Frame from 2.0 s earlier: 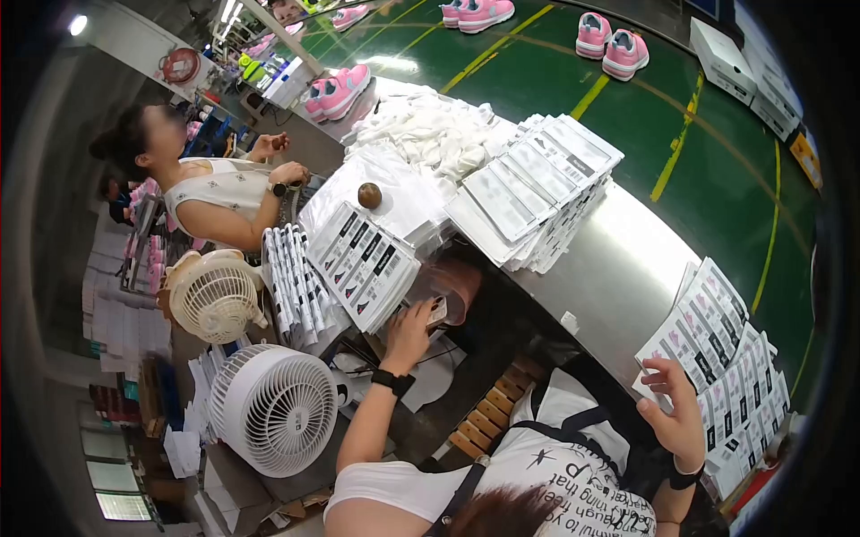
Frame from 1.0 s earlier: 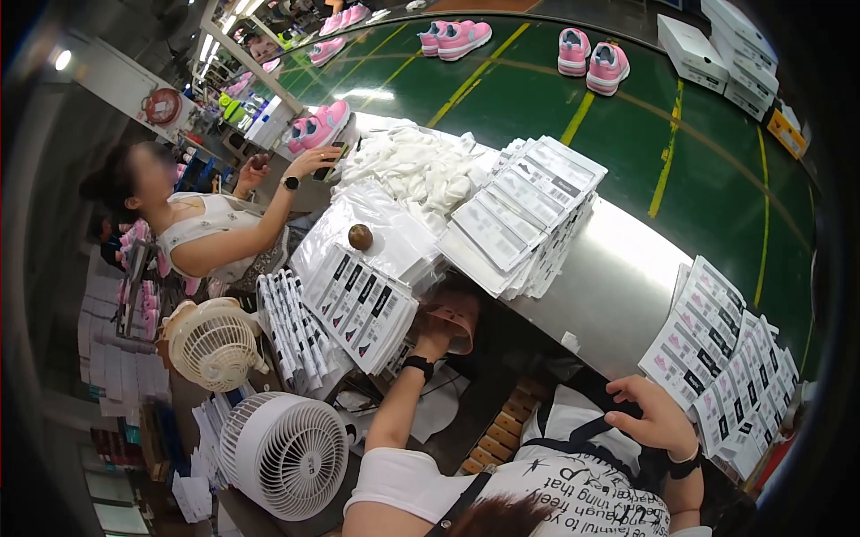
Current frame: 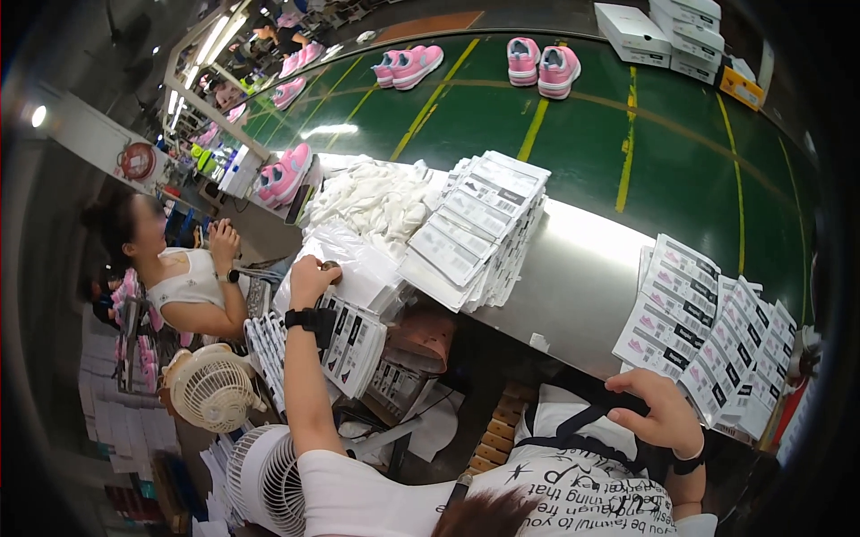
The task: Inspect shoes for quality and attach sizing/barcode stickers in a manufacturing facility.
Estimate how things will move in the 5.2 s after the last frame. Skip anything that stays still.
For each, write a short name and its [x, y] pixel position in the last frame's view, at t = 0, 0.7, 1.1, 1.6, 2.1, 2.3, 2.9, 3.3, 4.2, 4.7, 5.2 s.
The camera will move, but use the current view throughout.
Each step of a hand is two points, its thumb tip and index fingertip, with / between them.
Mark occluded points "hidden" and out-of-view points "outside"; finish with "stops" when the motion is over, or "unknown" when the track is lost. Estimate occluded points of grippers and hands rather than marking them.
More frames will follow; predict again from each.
round green-brown plum: [331, 271] [616, 411] [671, 407] [695, 402] [696, 412] [694, 420] [690, 412] [710, 438] [701, 450] [718, 492] [718, 490]
left hand: [338, 272]/[318, 270] [600, 436]/[638, 384] [668, 425]/[663, 396] [684, 432]/[700, 369] [694, 447]/[689, 391] [698, 445]/[689, 407] [693, 403]/[678, 410] [712, 446]/[707, 425] [710, 431]/[686, 443] [708, 518]/[713, 479] [730, 489]/[711, 484]
right hand: [612, 419]/[615, 388] [622, 437]/[619, 385] [661, 428]/[683, 381] [683, 442]/[723, 384] [684, 419]/[710, 391] [685, 425]/[704, 407] [699, 411]/[693, 411] [711, 437]/[721, 417] [716, 446]/[708, 442] [723, 496]/[733, 478] [724, 492]/[723, 484]

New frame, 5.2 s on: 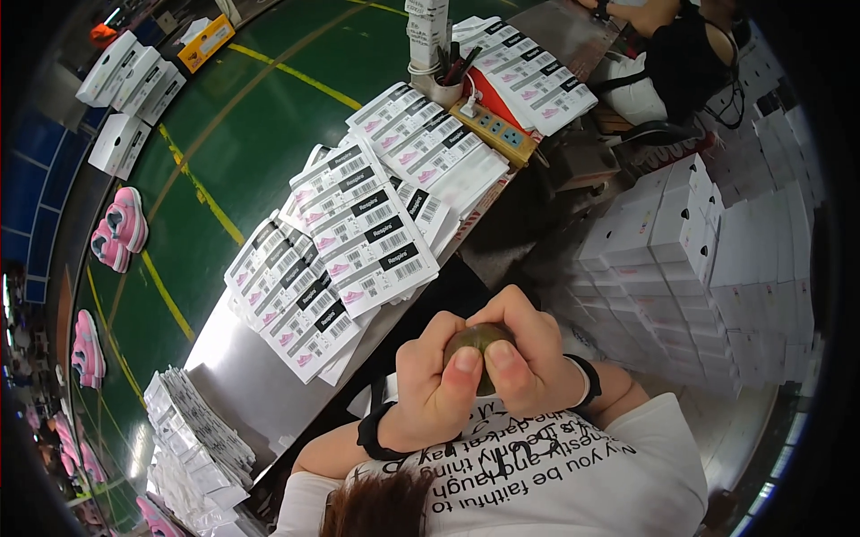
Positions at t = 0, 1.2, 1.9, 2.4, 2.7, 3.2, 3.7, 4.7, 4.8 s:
round green-brown plum: [478, 353] [472, 384] [435, 310] [445, 436] [393, 269] [443, 268] [472, 285] [479, 389] [485, 381]
left hand: [476, 350]/[469, 351] [470, 424]/[468, 360] [429, 313]/[442, 313] [421, 454]/[433, 358] [383, 279]/[383, 263] [399, 249]/[423, 269] [439, 279]/[444, 271] [488, 415]/[457, 370] [478, 399]/[467, 354]
right hand: [481, 356]/[481, 330] [457, 419]/[450, 350] [428, 316]/[436, 299] [404, 454]/[424, 458] [377, 291]/[378, 249] [438, 247]/[442, 238] [460, 332]/[463, 241] [488, 433]/[450, 367] [484, 425]/[446, 355]

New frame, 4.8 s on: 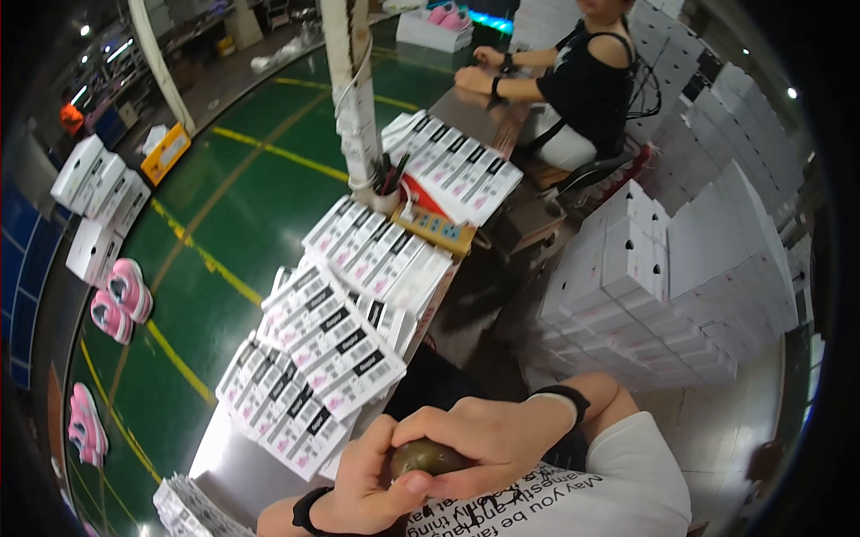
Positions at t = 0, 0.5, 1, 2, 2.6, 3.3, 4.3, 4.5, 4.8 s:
round green-brown plum: [430, 463] [419, 459] [403, 437] [409, 416] [563, 114] [525, 192] [511, 267] [503, 292] [487, 326]
left hand: [417, 480]/[419, 441] [404, 476]/[418, 421] [414, 458]/[403, 403] [383, 413]/[410, 408] [477, 257]/[476, 261] [520, 178]/[524, 181] [518, 286]/[487, 265] [506, 297]/[485, 290] [483, 324]/[481, 332]
right hand: [433, 496]/[396, 448] [421, 487]/[385, 443] [399, 451]/[393, 413] [403, 411]/[403, 394] [576, 116]/[557, 124] [536, 207]/[544, 169] [505, 315]/[497, 234] [490, 320]/[490, 256] [480, 335]/[474, 304]

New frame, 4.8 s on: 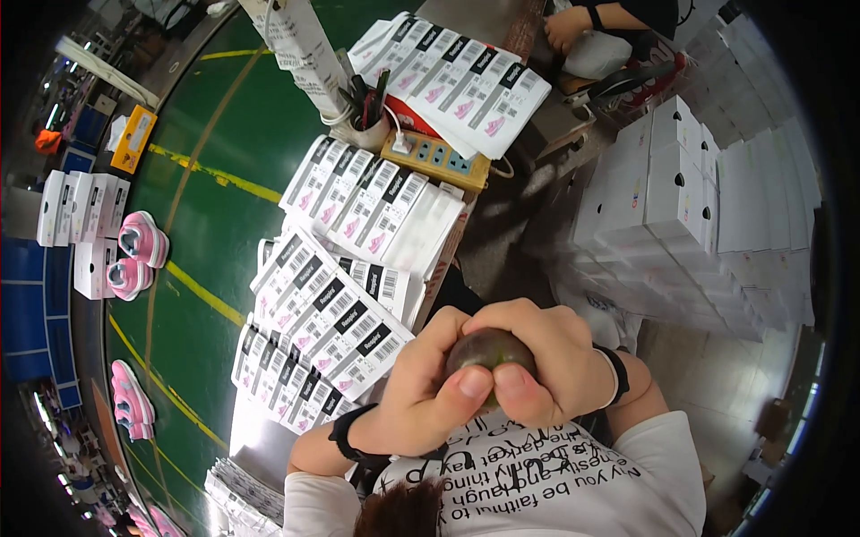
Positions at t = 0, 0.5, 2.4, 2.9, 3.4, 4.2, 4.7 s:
round green-brown plum: [490, 362] [482, 387] [524, 196] [551, 39] [560, 42] outside outside
pink sneaker (left foot): [129, 277] [129, 277] [129, 277] [129, 277] [129, 277] [135, 244] [123, 237]
left hand: [481, 378]/[487, 350] [512, 446]/[487, 338] [517, 198]/[523, 157] [464, 210]/[463, 154] [339, 288]/[337, 236] [166, 256]/[131, 235] [157, 325]/[123, 304]
right hand: [478, 385]/[476, 328] [466, 405]/[476, 352] [550, 193]/[529, 168] [573, 25]/[556, 26] [569, 26]/[562, 25] [628, 434]/[631, 440] [559, 361]/[572, 380]

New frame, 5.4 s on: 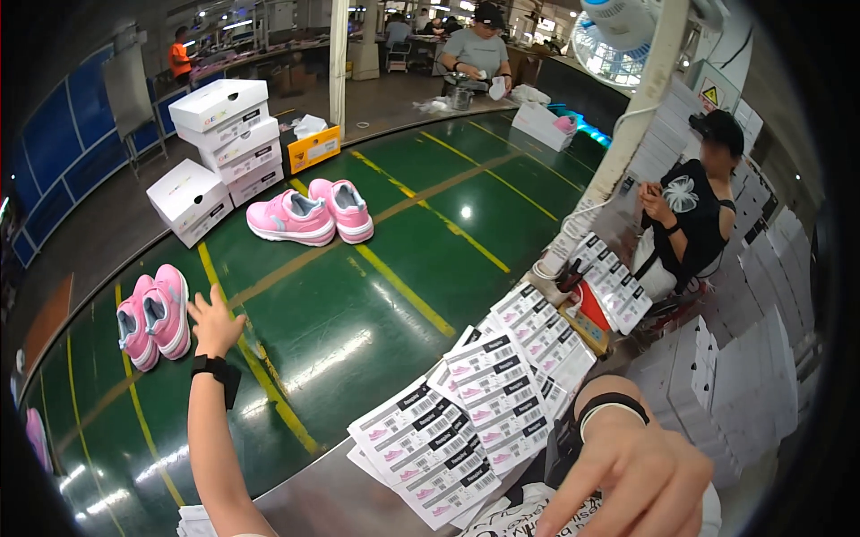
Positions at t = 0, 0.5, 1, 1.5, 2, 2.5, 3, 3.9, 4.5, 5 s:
round green-brown plum: [634, 190] [634, 190] [634, 190] [634, 190] [634, 190] [634, 190] [642, 310] [541, 440] [507, 473] [506, 508]
pink sneaker (left foot): [290, 220] [290, 220] [297, 225] [357, 418] [401, 469] [385, 460] stops
pink sneaker (right foot): [344, 209] [346, 206] [349, 215] [448, 401] [455, 432] [442, 433] stops
right hand: outside [351, 263]/[334, 223] [310, 243]/[321, 226] [399, 475]/[413, 446] [479, 457]/[480, 413] [554, 423]/[555, 393] [659, 303]/[678, 280] [613, 404]/[613, 363] [559, 472]/[548, 402] [550, 498]/[523, 431]

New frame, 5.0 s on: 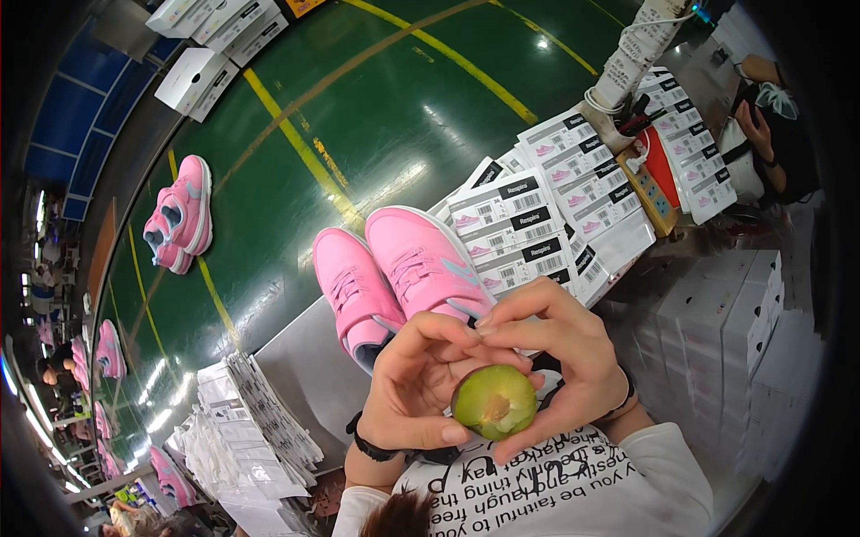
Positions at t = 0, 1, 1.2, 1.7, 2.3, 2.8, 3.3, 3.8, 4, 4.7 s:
round green-brown plum: [494, 401] hidden hidden [292, 437] [326, 382] [336, 382] hidden hidden hidden [315, 365]
pink sneaker (left foot): [357, 298] [357, 298] [357, 298] [357, 298] [357, 298] [357, 298] [357, 298] [369, 329] [360, 332] [369, 326]
pink sneaker (right foot): [433, 273] [433, 273] [433, 273] [433, 273] [433, 273] [433, 273] [433, 293] [445, 298] [443, 300] [426, 298]
left hand: [459, 444]/[468, 338] outside outside [323, 450]/[296, 387] [348, 381]/[318, 372] [355, 392]/[319, 368] [370, 398]/[317, 348] [345, 293]/[323, 286] [326, 276]/[316, 273] [391, 374]/[356, 336]
right hand: [494, 446]/[484, 336] [512, 469]/[497, 376] [510, 466]/[497, 371] [555, 308]/[537, 241] [495, 340]/[500, 280] [482, 337]/[477, 295] [476, 342]/[452, 299] [385, 256]/[387, 237] [369, 248]/[377, 239] [446, 348]/[423, 310]

